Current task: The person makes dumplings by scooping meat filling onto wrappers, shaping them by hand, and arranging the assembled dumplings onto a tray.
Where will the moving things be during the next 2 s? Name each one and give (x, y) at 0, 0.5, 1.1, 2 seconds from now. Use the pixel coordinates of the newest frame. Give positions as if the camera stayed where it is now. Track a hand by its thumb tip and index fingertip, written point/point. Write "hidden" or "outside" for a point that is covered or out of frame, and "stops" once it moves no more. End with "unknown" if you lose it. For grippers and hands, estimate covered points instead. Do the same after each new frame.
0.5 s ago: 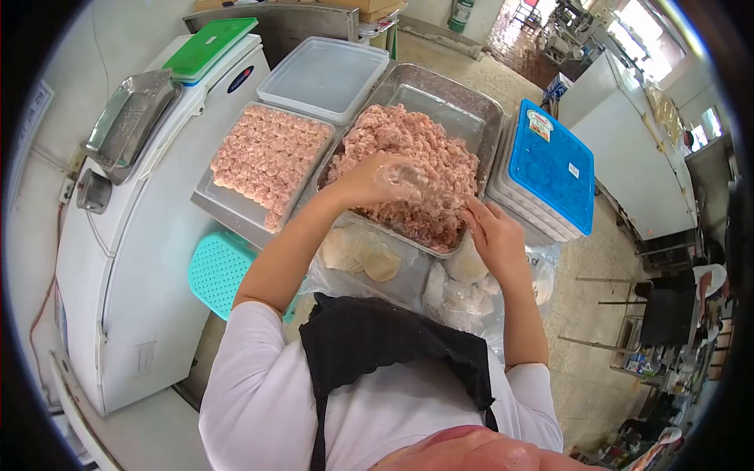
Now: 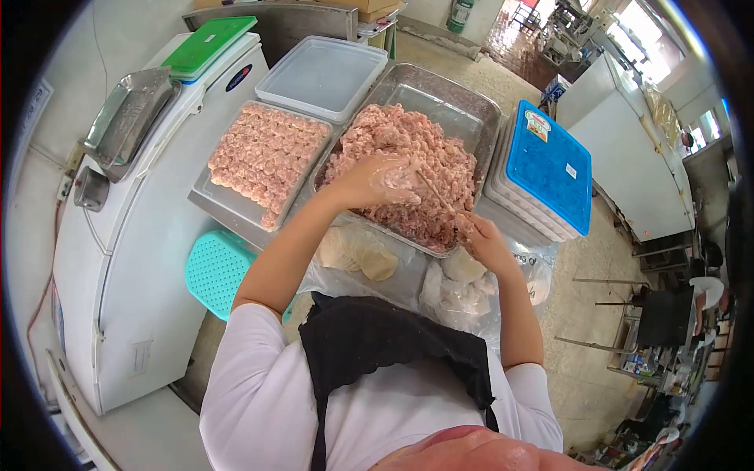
meat-covered filling spatula: (438, 195) (436, 200) (420, 218) (240, 197)
left hand: (412, 199)/(410, 174) (405, 212)/(403, 189) (386, 229)/(391, 191) (227, 208)/(235, 181)
right hand: (458, 220)/(448, 218) (464, 224)/(465, 209) (457, 240)/(462, 223) (259, 219)/(267, 203)

